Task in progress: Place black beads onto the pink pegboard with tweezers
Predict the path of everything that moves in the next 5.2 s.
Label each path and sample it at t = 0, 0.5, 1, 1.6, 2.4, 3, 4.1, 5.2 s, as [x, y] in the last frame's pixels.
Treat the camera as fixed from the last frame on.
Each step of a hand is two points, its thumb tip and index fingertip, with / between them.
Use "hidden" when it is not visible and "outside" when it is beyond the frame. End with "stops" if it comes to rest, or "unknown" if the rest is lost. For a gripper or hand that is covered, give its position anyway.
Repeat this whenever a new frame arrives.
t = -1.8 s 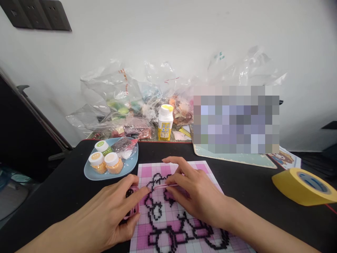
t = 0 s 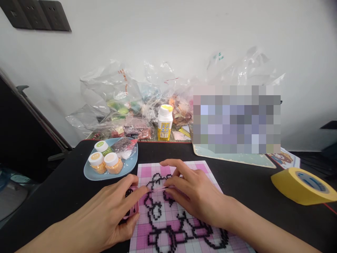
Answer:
left hand: [130, 204]/[146, 192] [130, 205]/[147, 193] [131, 207]/[149, 193] [130, 209]/[150, 196] [137, 207]/[143, 194] [135, 205]/[147, 195] [130, 208]/[150, 195] [132, 208]/[148, 194]

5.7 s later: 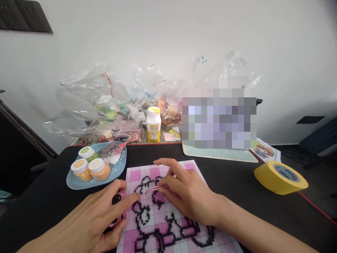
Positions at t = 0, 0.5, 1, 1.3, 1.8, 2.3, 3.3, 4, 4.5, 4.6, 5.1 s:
pink tweezers: [157, 188] [158, 187] [161, 179] [181, 150] [185, 146] [184, 148] [163, 184] [153, 192] stops
left hand: [122, 215]/[140, 200] [123, 216]/[137, 192] [123, 217]/[136, 192] [122, 215]/[134, 190] [123, 214]/[134, 192] [123, 214]/[134, 192] [123, 215]/[137, 192] [123, 219]/[135, 196] [125, 223]/[135, 193] [125, 223]/[135, 193] [127, 226]/[135, 192]
right hand: [162, 184]/[160, 186] [163, 184]/[160, 185] [167, 176]/[164, 178] [182, 150]/[182, 155] [186, 147]/[186, 151] [185, 148]/[186, 153] [167, 181]/[165, 185] [158, 189]/[156, 191] stops

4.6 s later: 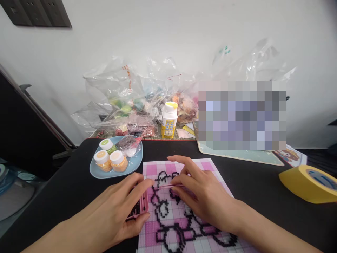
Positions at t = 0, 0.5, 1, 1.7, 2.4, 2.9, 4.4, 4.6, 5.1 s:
pink tweezers: [170, 186] [170, 186] [170, 187] [164, 195] [162, 197] [170, 185] [170, 184] [171, 184] [173, 187]
small pink tray of black beads: [137, 204] [138, 204] [138, 204] [139, 207] [139, 207] [138, 204] [138, 201] [138, 200] [139, 197]
left hand: [146, 212]/[153, 184] [147, 215]/[153, 184] [148, 214]/[154, 184] [152, 220]/[155, 179] [151, 220]/[153, 178] [144, 214]/[154, 177] [149, 215]/[151, 180] [151, 214]/[152, 179] [149, 216]/[150, 178]
right hand: [177, 184]/[173, 186] [177, 184]/[172, 185] [176, 183]/[172, 186] [170, 194]/[165, 195] [171, 194]/[165, 197] [176, 183]/[172, 185] [176, 182]/[172, 183] [178, 182]/[172, 182] [180, 186]/[174, 184]

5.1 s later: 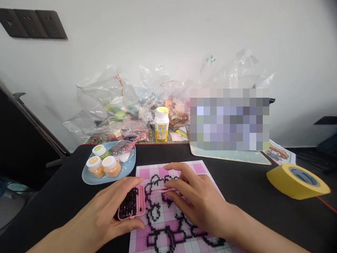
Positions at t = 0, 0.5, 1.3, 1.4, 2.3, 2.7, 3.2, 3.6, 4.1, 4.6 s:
pink tweezers: [164, 190] [163, 194] [168, 190] [167, 191] [164, 187] [165, 187] [165, 187] [165, 187] [168, 183] [172, 180]
small pink tray of black beads: [131, 202] [131, 201] [130, 202] [130, 202] [128, 204] [128, 204] [128, 205] [128, 205] [128, 204] [124, 206]
left hand: [141, 221]/[142, 183] [140, 217]/[143, 183] [141, 216]/[144, 182] [141, 215]/[144, 182] [141, 214]/[144, 183] [139, 213]/[146, 188] [136, 209]/[145, 193] [137, 210]/[145, 191] [137, 211]/[145, 188] [133, 209]/[143, 187]
right hand: [170, 190]/[166, 187] [172, 193]/[167, 192] [173, 190]/[170, 189] [172, 190]/[169, 189] [174, 187]/[166, 185] [173, 187]/[167, 186] [174, 187]/[168, 187] [174, 187]/[168, 187] [175, 183]/[170, 183] [175, 181]/[172, 179]

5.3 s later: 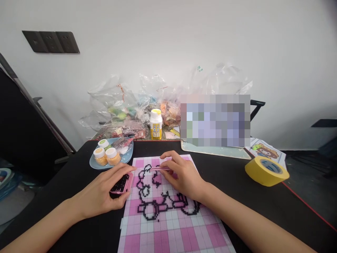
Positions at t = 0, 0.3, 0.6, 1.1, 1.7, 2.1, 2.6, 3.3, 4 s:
pink tweezers: [161, 169] [160, 170] [159, 170] [157, 170] [156, 169] [156, 170] [154, 171] stops
left hand: [126, 187]/[136, 169] [126, 189]/[137, 171] [125, 189]/[138, 172] [125, 191]/[136, 171] [129, 198]/[134, 172] stops
right hand: [163, 169]/[161, 169] [162, 171]/[160, 171] [162, 171]/[159, 172] [161, 169]/[158, 171] [163, 169]/[156, 169] [163, 170]/[157, 170] [164, 172]/[156, 172] stops

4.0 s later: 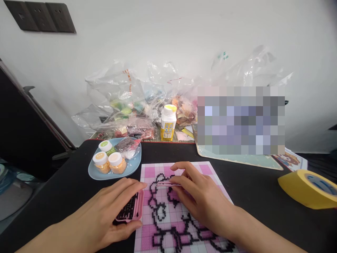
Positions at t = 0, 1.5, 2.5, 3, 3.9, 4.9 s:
pink tweezers: [168, 183] hidden [165, 189] [165, 189] [155, 197] [165, 186]
left hand: [140, 223]/[147, 189] [136, 212]/[151, 194] [139, 225]/[145, 185] [140, 223]/[146, 182] [138, 233]/[141, 178] [142, 220]/[136, 169]
right hand: [177, 183]/[171, 185] [185, 231]/[189, 231] [173, 186]/[167, 190] [173, 187]/[166, 189] [170, 197]/[154, 198] [178, 186]/[167, 189]

